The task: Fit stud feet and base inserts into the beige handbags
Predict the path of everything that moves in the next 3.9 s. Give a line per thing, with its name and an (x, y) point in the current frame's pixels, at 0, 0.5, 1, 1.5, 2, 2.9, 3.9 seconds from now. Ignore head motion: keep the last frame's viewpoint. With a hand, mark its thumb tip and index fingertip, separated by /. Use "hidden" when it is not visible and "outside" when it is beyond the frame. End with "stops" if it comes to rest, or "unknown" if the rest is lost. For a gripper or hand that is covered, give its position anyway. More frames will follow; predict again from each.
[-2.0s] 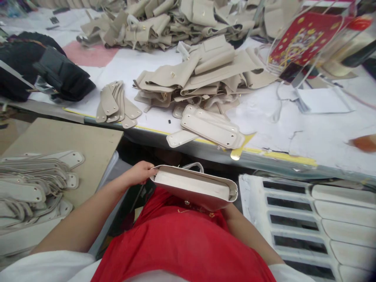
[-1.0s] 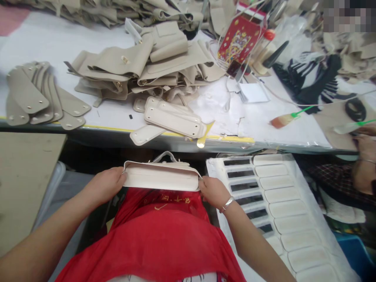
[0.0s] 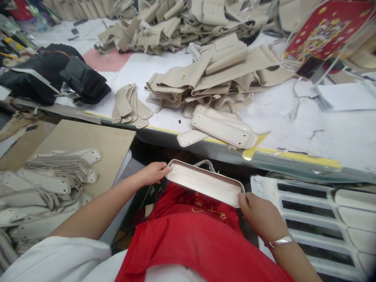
left hand: (171, 166)/(167, 174) (171, 168)/(166, 174) (173, 170)/(166, 173) (172, 167)/(166, 172) (201, 188)/(200, 183) (225, 212)/(234, 196) (195, 172)/(198, 162)
right hand: (241, 197)/(244, 205) (242, 199)/(243, 205) (241, 196)/(243, 204) (240, 195)/(242, 205) (242, 194)/(244, 205) (236, 192)/(241, 203) (237, 189)/(239, 181)

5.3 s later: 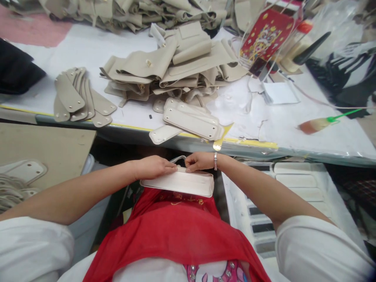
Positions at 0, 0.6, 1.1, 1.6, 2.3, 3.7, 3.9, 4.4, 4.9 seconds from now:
beige handbag with white base insert: (177, 183) (177, 179) (175, 178) (178, 178) (177, 176) (175, 173) stops
left hand: (170, 172)/(177, 172) (146, 169)/(154, 167) (184, 194)/(184, 191) (185, 193)/(185, 192) (185, 187)/(183, 186) (175, 181)/(171, 184) (173, 181)/(170, 183) (164, 180)/(160, 182) (162, 178)/(160, 180)
right hand: (187, 173)/(193, 170) (167, 167)/(171, 165) (201, 197)/(200, 194) (202, 194)/(200, 196) (198, 189)/(197, 204) (184, 183)/(180, 189) (179, 181)/(174, 187) (172, 180)/(170, 186) (163, 178)/(160, 185)

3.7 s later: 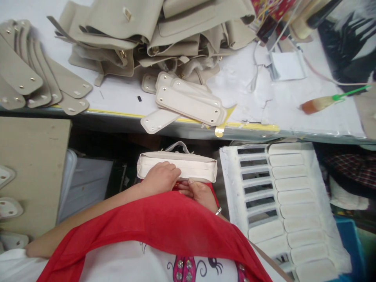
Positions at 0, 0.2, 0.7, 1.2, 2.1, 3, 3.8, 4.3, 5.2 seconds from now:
beige handbag with white base insert: (177, 167) (177, 166) (176, 166) (176, 166) (178, 170) (180, 172) (198, 180) (193, 176) (191, 181)
yellow fishtail-shaped tool: (225, 119) (225, 119) (225, 119) (225, 119) (225, 119) (251, 124) (218, 169) (219, 166) (215, 167)
left hand: (178, 176)/(174, 179) (176, 177)/(173, 178) (166, 176)/(162, 178) (163, 175)/(160, 176) (141, 176)/(146, 169) (208, 186)/(210, 164) (235, 152)/(228, 169) (227, 154)/(218, 163) (218, 165)/(206, 171)
right hand: (188, 178)/(183, 184) (183, 177)/(178, 182) (175, 176)/(173, 182) (164, 174)/(162, 181) (142, 182)/(142, 191) (254, 136)/(263, 130) (233, 165)/(233, 168) (226, 155)/(226, 163) (215, 158)/(217, 160)

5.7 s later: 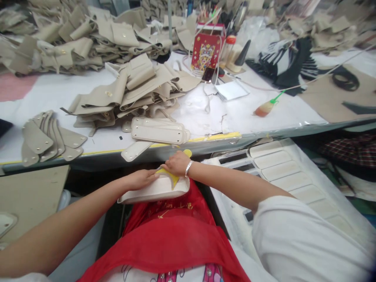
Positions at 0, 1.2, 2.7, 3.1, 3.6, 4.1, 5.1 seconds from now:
beige handbag with white base insert: hidden (153, 187) (150, 185) (151, 191) (150, 188) (155, 192) (144, 189)
yellow fishtail-shaped tool: (173, 174) (197, 193) (195, 197) (148, 180) (130, 170) (129, 175) (149, 202)
right hand: (162, 165)/(171, 166) (191, 191)/(190, 191) (186, 187)/(191, 186) (140, 178)/(152, 171) (109, 177)/(124, 174) (109, 185)/(123, 180) (143, 192)/(152, 196)

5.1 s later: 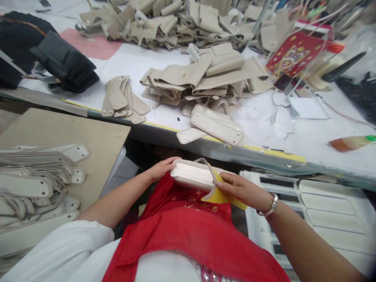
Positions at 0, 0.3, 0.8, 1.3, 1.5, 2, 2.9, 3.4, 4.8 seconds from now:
beige handbag with white base insert: (201, 176) (202, 176) (208, 174) (205, 174) (205, 172) (211, 171) (212, 176) (209, 180) (207, 179)
yellow fishtail-shaped tool: (220, 193) (214, 197) (184, 192) (175, 189) (173, 188) (179, 185) (179, 189) (270, 146) (275, 143)
left hand: (178, 165)/(181, 159) (170, 163)/(176, 160) (168, 155)/(182, 156) (161, 155)/(180, 156) (162, 156)/(180, 156) (176, 155)/(184, 155) (196, 161)/(190, 160) (179, 164)/(180, 158) (161, 156)/(163, 150)
right hand: (216, 181)/(215, 187) (209, 192)/(213, 198) (183, 193)/(186, 201) (178, 181)/(179, 190) (176, 178)/(177, 187) (184, 176)/(180, 185) (188, 182)/(185, 187) (284, 135)/(290, 142) unknown

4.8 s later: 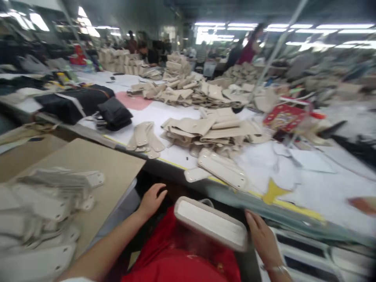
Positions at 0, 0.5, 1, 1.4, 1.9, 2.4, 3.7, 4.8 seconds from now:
beige base panel with stud feet: (222, 170) (220, 167) (240, 157) (235, 226) (208, 219) (207, 220) (215, 224) (211, 222)
left hand: (170, 192)/(172, 186) (215, 183)/(217, 181) (230, 189)/(229, 178) (223, 201)/(218, 193) (197, 211)/(191, 206) (194, 210)/(191, 207) (190, 204)/(185, 209) (184, 201)/(179, 207)

